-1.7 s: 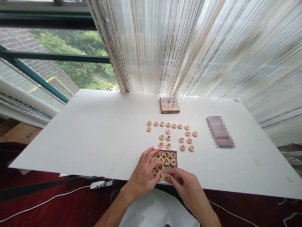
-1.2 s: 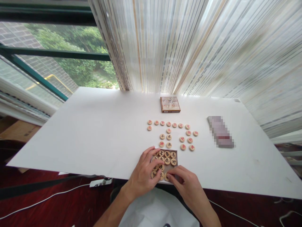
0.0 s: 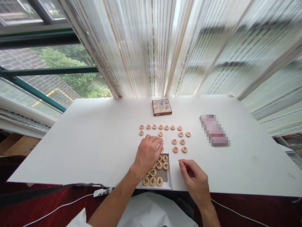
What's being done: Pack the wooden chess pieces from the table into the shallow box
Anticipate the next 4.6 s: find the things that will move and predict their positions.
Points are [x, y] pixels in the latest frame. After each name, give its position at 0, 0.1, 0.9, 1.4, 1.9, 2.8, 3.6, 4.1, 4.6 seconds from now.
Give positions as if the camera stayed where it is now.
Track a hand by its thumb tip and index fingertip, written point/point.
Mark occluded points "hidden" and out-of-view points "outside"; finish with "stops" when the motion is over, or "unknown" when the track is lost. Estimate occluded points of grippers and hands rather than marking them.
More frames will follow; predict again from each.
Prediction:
round wooden chess piece with black character: [161, 141] [161, 140] [165, 145] [169, 165] [167, 169] [156, 169] [160, 172] [162, 166] [160, 167]
left hand: [162, 144]/[164, 141] [163, 142]/[164, 140] [169, 145]/[169, 143] [169, 168]/[170, 163] [166, 176]/[168, 167] [155, 178]/[154, 169] [158, 178]/[159, 170] [162, 171]/[162, 163] [160, 171]/[160, 164]
right hand: [182, 163]/[179, 163] [182, 164]/[179, 163] [183, 164]/[180, 164] [176, 166]/[174, 164] [170, 171]/[169, 168] [176, 175]/[174, 172] [161, 171]/[159, 170] [168, 162]/[165, 162] [166, 168]/[164, 166]

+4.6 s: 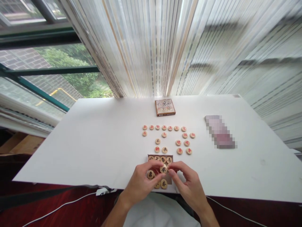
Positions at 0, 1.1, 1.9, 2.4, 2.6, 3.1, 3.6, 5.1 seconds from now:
round wooden chess piece with black character: [164, 169] [163, 176] [167, 168] [164, 171] [164, 175] [162, 179] [161, 173] [162, 171]
left hand: [164, 174]/[164, 166] [165, 179]/[163, 171] [166, 171]/[167, 164] [163, 177]/[166, 167] [163, 180]/[165, 171] [164, 183]/[165, 176] [162, 179]/[163, 169] [161, 176]/[164, 165]
right hand: [171, 171]/[168, 168] [167, 182]/[163, 173] [169, 174]/[167, 165] [168, 175]/[165, 168] [164, 176]/[164, 172] [164, 175]/[164, 177] [166, 174]/[163, 170] [167, 175]/[164, 168]

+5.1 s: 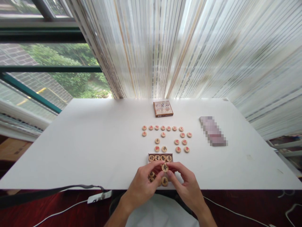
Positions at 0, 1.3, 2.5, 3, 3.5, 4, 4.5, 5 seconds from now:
round wooden chess piece with black character: [165, 168] [169, 174] [173, 182] stops
round wooden chess piece with black character: [157, 141] [157, 141] [157, 141] [157, 141] [157, 141] [157, 138] [155, 137] [163, 157]
left hand: [164, 172]/[166, 163] [170, 179]/[170, 174] [172, 178]/[171, 180] [173, 178]/[173, 180] [159, 148]/[161, 144] [159, 140]/[160, 138] [157, 139]/[158, 135] [165, 161]/[165, 153]
right hand: [170, 172]/[166, 165] [178, 165]/[176, 163] [176, 166]/[173, 165] [176, 165]/[173, 164] [177, 165]/[174, 164] [178, 165]/[175, 164] stops

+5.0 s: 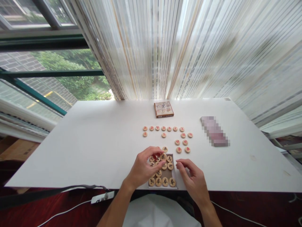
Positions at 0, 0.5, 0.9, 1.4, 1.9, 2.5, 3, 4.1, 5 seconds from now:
round wooden chess piece with black character: [163, 157] [169, 166] [168, 168] [170, 171] [168, 170] [167, 168] [165, 169] [167, 168] [168, 171]
left hand: [165, 161]/[165, 153] [170, 173]/[170, 162] [169, 174]/[170, 165] [169, 176]/[173, 167] [166, 176]/[169, 167] [165, 173]/[169, 163] [168, 172]/[167, 167] [166, 173]/[168, 164] [168, 177]/[171, 169]
right hand: [179, 163]/[177, 163] [172, 166]/[171, 165] [172, 167]/[170, 166] [170, 171]/[169, 168] [172, 168]/[169, 168] [170, 173]/[167, 165] [168, 175]/[166, 168] [170, 173]/[166, 164] [170, 170]/[169, 171]

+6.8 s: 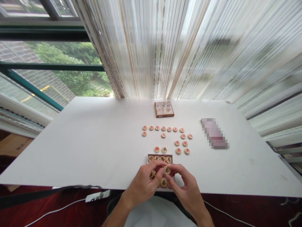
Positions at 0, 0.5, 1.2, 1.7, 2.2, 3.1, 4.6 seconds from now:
left hand: [164, 169]/[169, 165] [167, 174]/[169, 164] [167, 177]/[170, 169] [166, 178]/[168, 170] [169, 177]/[169, 177] [169, 176]/[171, 178] [163, 167]/[165, 168]
right hand: [168, 175]/[167, 168] [171, 172]/[168, 166] [169, 170]/[169, 172] [176, 167]/[174, 168] [177, 166]/[175, 167] [178, 166]/[176, 167] [174, 170]/[169, 172]

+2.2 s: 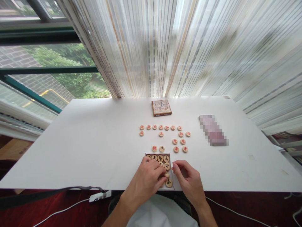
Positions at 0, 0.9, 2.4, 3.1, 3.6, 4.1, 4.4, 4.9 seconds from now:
round wooden chess piece with black character: [162, 149] [162, 149] [162, 149] [161, 148] [162, 145] [161, 144] [162, 143] [167, 166]
left hand: [166, 176]/[166, 176] [166, 175]/[168, 177] [161, 167]/[162, 167] [163, 148]/[164, 149] [163, 146]/[163, 144] [163, 146]/[165, 144] [164, 145]/[165, 141] [166, 170]/[168, 160]
right hand: [174, 165]/[172, 166] [175, 165]/[173, 166] [171, 169]/[167, 171] [174, 166]/[170, 168] [175, 166]/[171, 167] [176, 165]/[171, 167] [176, 165]/[171, 166] [176, 168]/[174, 163]

